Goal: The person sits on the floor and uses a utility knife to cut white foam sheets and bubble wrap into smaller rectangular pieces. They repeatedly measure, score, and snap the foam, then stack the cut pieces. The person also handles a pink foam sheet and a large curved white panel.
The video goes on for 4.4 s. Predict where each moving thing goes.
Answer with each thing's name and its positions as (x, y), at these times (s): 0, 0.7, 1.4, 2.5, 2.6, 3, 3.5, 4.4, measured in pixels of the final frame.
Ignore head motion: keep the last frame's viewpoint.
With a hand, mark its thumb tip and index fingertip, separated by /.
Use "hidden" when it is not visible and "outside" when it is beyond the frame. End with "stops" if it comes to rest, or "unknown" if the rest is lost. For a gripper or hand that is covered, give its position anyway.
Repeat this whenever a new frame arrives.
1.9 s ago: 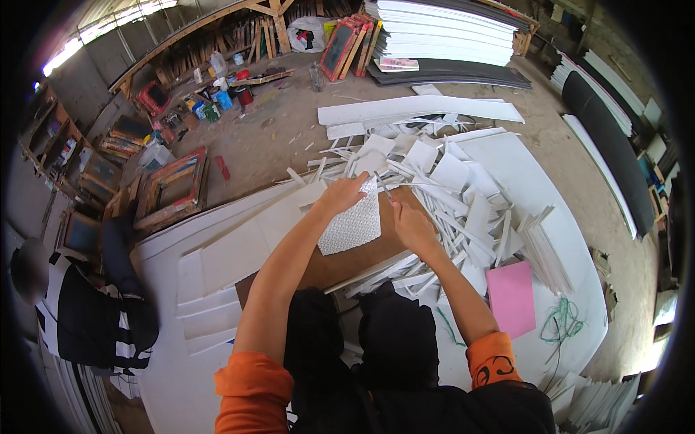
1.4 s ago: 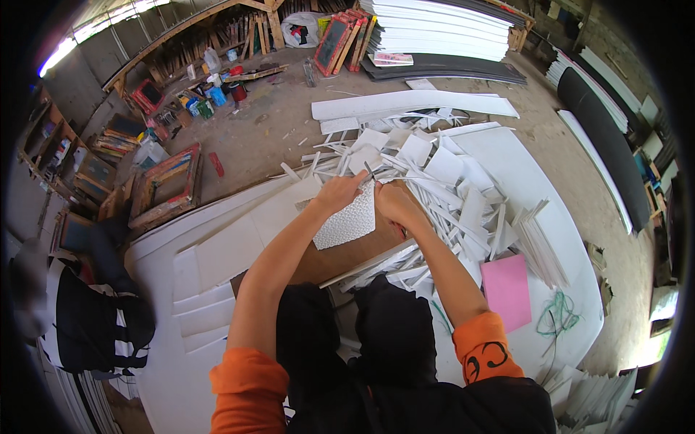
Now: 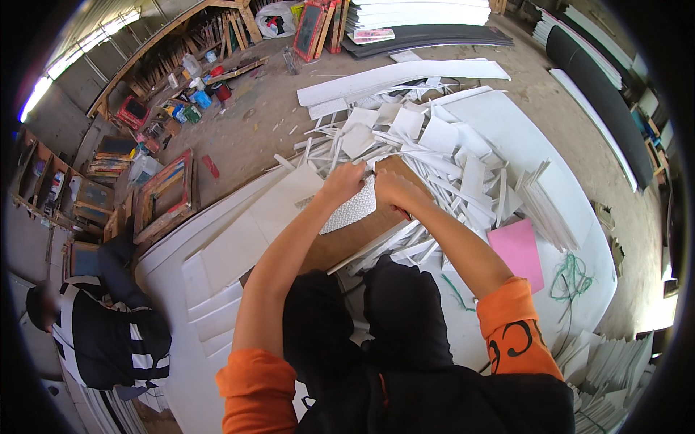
red utility knife: (393, 201) (391, 203) (389, 193) (397, 208) (395, 208) (385, 210) (389, 212) (391, 237)
left hand: (363, 183)/(360, 169) (367, 181)/(361, 168) (370, 168)/(362, 163) (372, 171)/(369, 165) (372, 171)/(369, 164) (374, 173)/(371, 167) (375, 173)/(371, 166) (367, 165)/(363, 160)
right hand: (384, 186)/(386, 186) (382, 185)/(384, 186) (391, 198)/(391, 194) (395, 203)/(395, 208) (391, 203)/(392, 204) (381, 208)/(383, 209) (389, 213)/(392, 215) (388, 240)/(392, 240)

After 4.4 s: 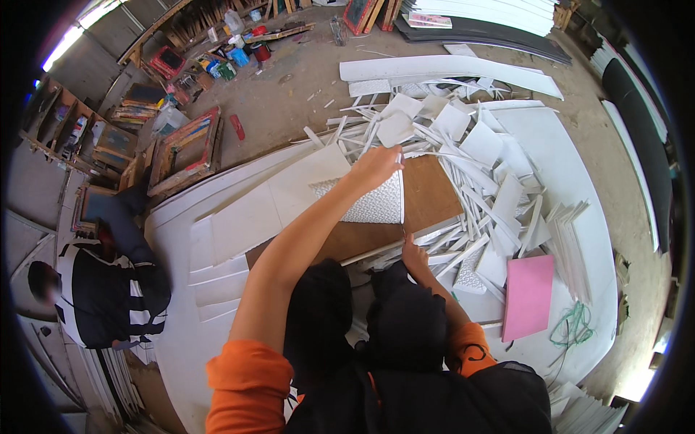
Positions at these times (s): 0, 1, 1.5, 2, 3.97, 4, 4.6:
red utility knife: (408, 239) (431, 191) (432, 196) stops
textured white foam rectangle: (369, 199) (332, 194) (404, 190) (593, 262) hidden hidden hidden
long white foam sheet with textured back: (277, 202) (277, 202) (277, 202) (277, 202) (271, 201) (271, 200) (285, 165)
left hand: (399, 163)/(396, 157) (270, 162)/(273, 163) (341, 138)/(351, 143) (581, 208)/(575, 184) (288, 229)/(274, 215) (289, 229)/(274, 215) (271, 175)/(248, 162)
right hand: (405, 241)/(409, 241) (431, 205)/(441, 189) (476, 188)/(477, 187) (616, 310)/(611, 298) (357, 178)/(372, 174) (357, 177)/(374, 174) (411, 130)/(416, 124)

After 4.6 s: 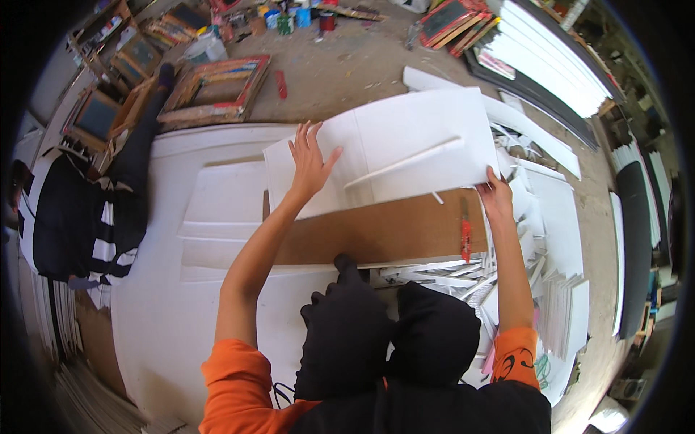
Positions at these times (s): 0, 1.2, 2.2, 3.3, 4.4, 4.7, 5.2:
red utility knife: (465, 233) (468, 247) (468, 208) (465, 203) (458, 212) (464, 216) (450, 222)
long white foam sheet with textured back: (380, 150) (427, 178) (437, 193) (436, 197) (437, 200) stops
left hand: (342, 151)/(320, 126) (431, 165)/(430, 150) (454, 173)/(443, 171) (452, 184)/(447, 175) (459, 190)/(459, 181) (460, 190)/(457, 180) (459, 197)/(458, 184)
right hand: (489, 168)/(489, 163) (465, 261)/(477, 250) (464, 216)/(468, 223) (462, 213)/(466, 214) (455, 212)/(460, 213) (461, 223)/(465, 223) (448, 215)/(450, 214)

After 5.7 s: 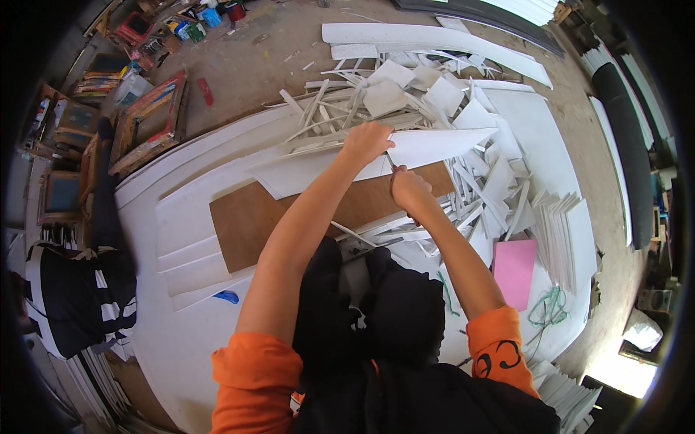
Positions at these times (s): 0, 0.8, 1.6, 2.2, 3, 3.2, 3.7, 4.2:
red utility knife: (396, 174) (392, 186) (399, 198) (388, 193) (461, 180) (455, 141) (491, 115) (488, 164)
long white foam sheet with textured back: (372, 158) (374, 160) (373, 162) (367, 163) (407, 97) (427, 86) (418, 106) (410, 141)
left hand: (394, 148)/(390, 135) (394, 152)/(386, 145) (398, 154)/(389, 148) (396, 156)/(390, 146) (390, 84)/(382, 68) (414, 97)/(409, 80) (434, 50)/outside (436, 113)/(428, 88)
right hand: (398, 181)/(403, 178) (387, 182)/(393, 176) (401, 202)/(402, 195) (383, 194)/(388, 193) (464, 167)/(455, 173) (472, 116)/(449, 119) (465, 128)/(472, 104) (486, 166)/(480, 172)

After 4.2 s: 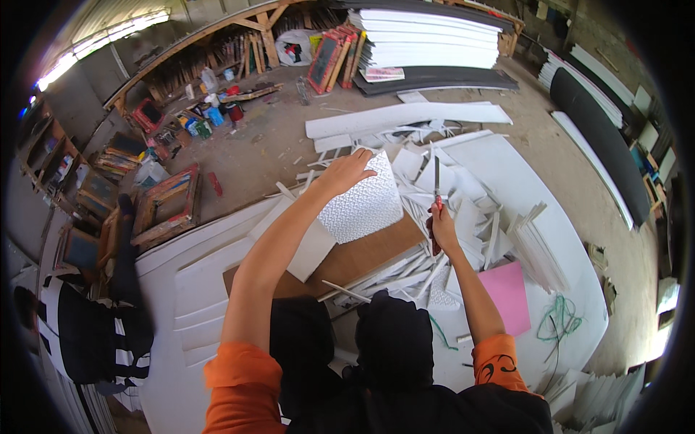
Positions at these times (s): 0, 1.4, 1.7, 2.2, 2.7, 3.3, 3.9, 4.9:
red utility knife: (437, 204) (406, 208) (410, 214) (417, 225) (410, 227) (417, 224) (409, 237) (405, 235)
long white foam sheet with textured back: (362, 200) (366, 218) (368, 218) (367, 219) stops
left hand: (375, 174)/(367, 158) (378, 193)/(383, 175) (383, 196)/(386, 178) (385, 196)/(384, 182) (390, 195)/(390, 183) (402, 187)/(391, 180) (404, 195)/(398, 186) (400, 198)/(397, 186)
right hand: (434, 206)/(433, 213) (404, 197)/(410, 214) (400, 185)/(402, 204) (411, 203)/(417, 227) (404, 203)/(402, 215) (411, 217)/(418, 216) (405, 216)/(406, 214) (401, 230)/(402, 226)

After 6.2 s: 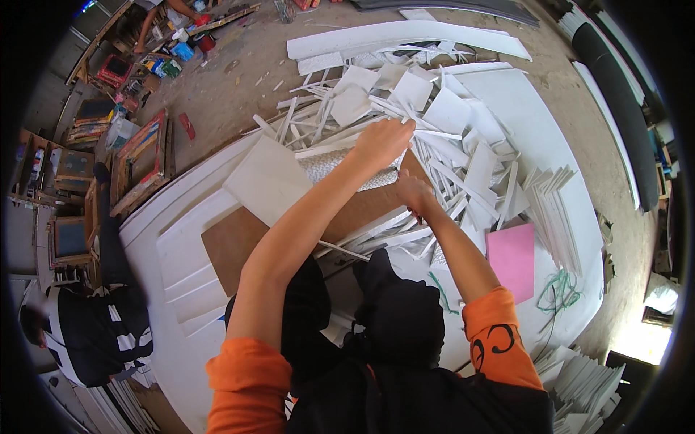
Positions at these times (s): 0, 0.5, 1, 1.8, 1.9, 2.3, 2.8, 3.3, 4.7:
red utility knife: (408, 195) (416, 196) (407, 204) (402, 223) (403, 223) (439, 134) (350, 104) (432, 145) (482, 231)
long white foam sheet with textured back: (350, 169) (353, 170) (349, 169) (359, 170) (361, 170) (337, 122) (309, 163) (411, 121) (530, 197)
thin white foam strip: hidden hidden hidden (406, 178) (414, 189) (479, 75) (385, 3) (529, 47) hidden
left hand: (410, 146)/(405, 130) (413, 150)/(409, 131) (412, 153)/(407, 136) (414, 150)/(409, 127) (413, 160)/(410, 133) (290, 102)/(277, 94) (275, 190)/(268, 159) (403, 139)/(408, 96) (520, 242)/(541, 255)
right hand: (402, 183)/(405, 181) (413, 189)/(416, 193) (403, 197)/(406, 195) (400, 226)/(406, 223) (399, 224)/(407, 220) (444, 99)/(436, 104) (350, 74)/(365, 74) (425, 96)/(436, 102) (550, 240)/(548, 231)

